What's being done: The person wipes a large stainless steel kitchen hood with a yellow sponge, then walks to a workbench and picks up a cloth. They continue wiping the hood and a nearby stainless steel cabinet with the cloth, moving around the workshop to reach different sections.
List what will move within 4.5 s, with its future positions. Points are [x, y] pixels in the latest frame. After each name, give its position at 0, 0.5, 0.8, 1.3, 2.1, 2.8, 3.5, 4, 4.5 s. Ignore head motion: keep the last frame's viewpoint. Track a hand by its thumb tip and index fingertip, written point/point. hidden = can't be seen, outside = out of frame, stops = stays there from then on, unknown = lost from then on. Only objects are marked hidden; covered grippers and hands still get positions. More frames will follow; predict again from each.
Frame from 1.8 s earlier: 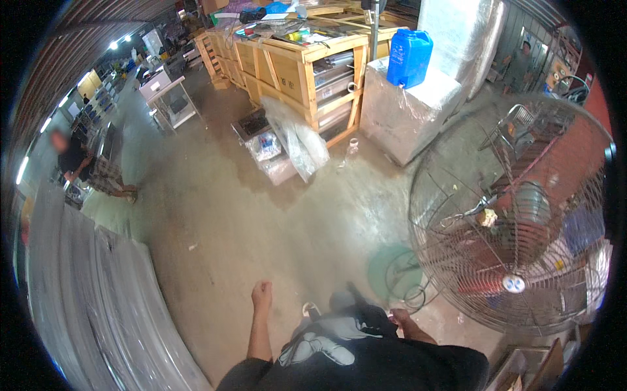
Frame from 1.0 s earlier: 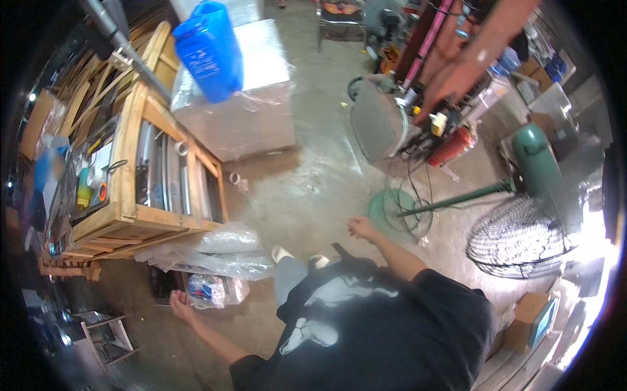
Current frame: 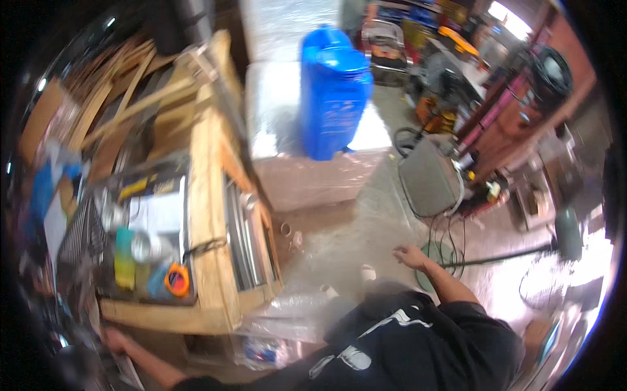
off-white cloth rag: [95, 318] [106, 306] [126, 285] [446, 71] [332, 114] [434, 115] [442, 116] hidden hidden
small clear glass bottle: [448, 147] [448, 147] [448, 147] [448, 147] [448, 147] [448, 147] [448, 144] [463, 155] [475, 190]
left hand: [100, 325]/[102, 333] [91, 366]/[90, 378] [145, 335]/[127, 328] [453, 168]/[436, 164] [302, 96]/[312, 110] [418, 109]/[415, 116] [432, 115]/[429, 116] [470, 149]/[478, 152] [485, 184]/[487, 177]
right hand: [396, 254]/[396, 254] [390, 275]/[392, 278] [359, 244]/[360, 244] [422, 171]/[414, 151] [337, 169]/[320, 160] [442, 150]/[442, 157] [447, 145]/[452, 146] [454, 155]/[452, 152] [469, 179]/[467, 179]

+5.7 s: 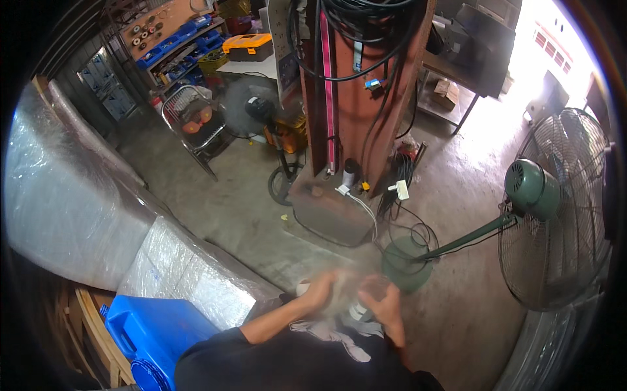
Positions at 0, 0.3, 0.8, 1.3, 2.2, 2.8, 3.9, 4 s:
off-white cloth rag: [338, 291] [340, 299] [347, 300] [352, 289] [363, 287] [354, 295] stops
small clear glass bottle: [363, 303] [374, 301] [381, 303] [393, 291] [388, 293] [379, 303] [374, 309] [374, 310]
left hand: [338, 278]/[357, 273] [344, 298]/[353, 290] [341, 307]/[354, 303] [350, 279]/[356, 279] [370, 280]/[362, 276] [352, 299]/[356, 293] stops
right hand: [360, 293]/[368, 281] [373, 293]/[379, 282] [382, 305]/[392, 288] [377, 301]/[398, 277] [376, 303]/[386, 279] [370, 313]/[379, 292] [364, 319]/[377, 298] [363, 320]/[376, 300]

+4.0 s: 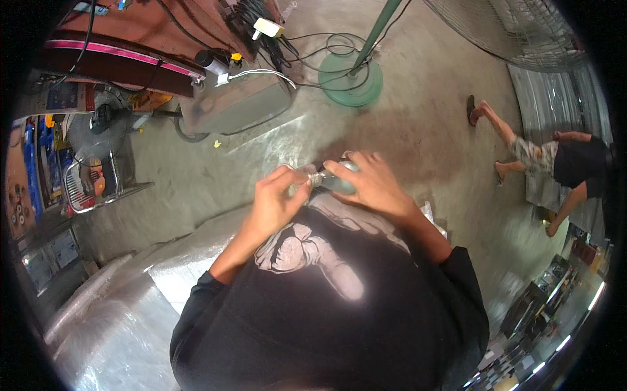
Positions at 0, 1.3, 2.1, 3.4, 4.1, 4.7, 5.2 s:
off-white cloth rag: [302, 183] [325, 145] [302, 136] [279, 156] [320, 191] [307, 174] [314, 149]
small clear glass bottle: [338, 177] [373, 131] [366, 125] [328, 152] [356, 157] [360, 161] [353, 154]
left hand: [307, 186]/[305, 178] [331, 138]/[329, 127] [314, 126]/[316, 113] [285, 170]/[278, 158] [313, 197]/[313, 186] [299, 182]/[286, 162] [288, 173]/[280, 159]
right hand: [339, 193]/[330, 163] [393, 150]/[368, 111] [379, 141]/[359, 100] [321, 171]/[324, 130] [342, 176]/[353, 127] [342, 183]/[357, 135] [337, 169]/[351, 132]

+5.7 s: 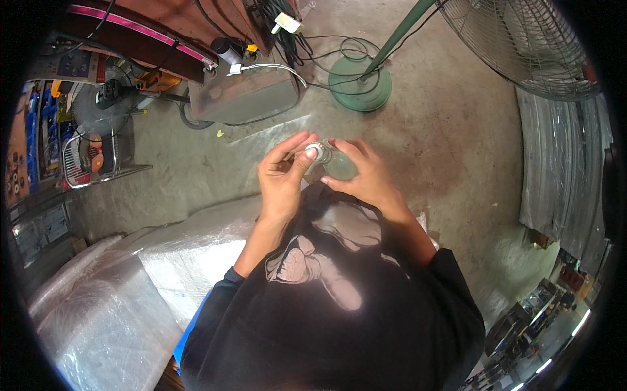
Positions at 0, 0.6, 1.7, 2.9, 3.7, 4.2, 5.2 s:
off-white cloth rag: [316, 151] [316, 151] [316, 151] [316, 151] [313, 143] [312, 142] [355, 129]
small clear glass bottle: [337, 163] [323, 162] [226, 119] [207, 81] stops
small white bottle cap: [313, 152] [304, 150] [222, 103] hidden hidden hidden hidden
left hand: [311, 152]/[303, 132] [307, 157]/[302, 141] [195, 150]/[200, 136] [278, 179]/[286, 179] [301, 175]/[306, 177] [302, 180]/[307, 181] [319, 130]/[350, 129]
right hand: [329, 179]/[334, 141] [315, 175]/[318, 138] [220, 129]/[222, 109] [268, 133]/[271, 130] [322, 143]/[325, 142] [313, 140]/[316, 138] [346, 184]/[348, 167]

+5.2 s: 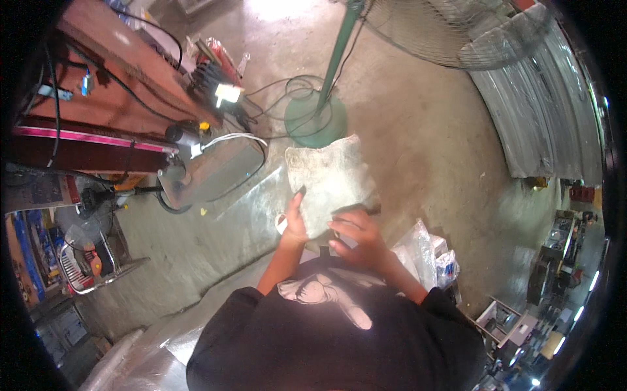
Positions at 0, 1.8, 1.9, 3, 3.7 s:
off-white cloth rag: [328, 184] [464, 23] [460, 11] outside hidden
left hand: [296, 195]/[323, 181] [461, 43]/[454, 37] [455, 29]/[446, 22] outside unknown
right hand: [338, 238]/[335, 223] [474, 37]/[468, 32] [463, 17]/[457, 11] outside unknown

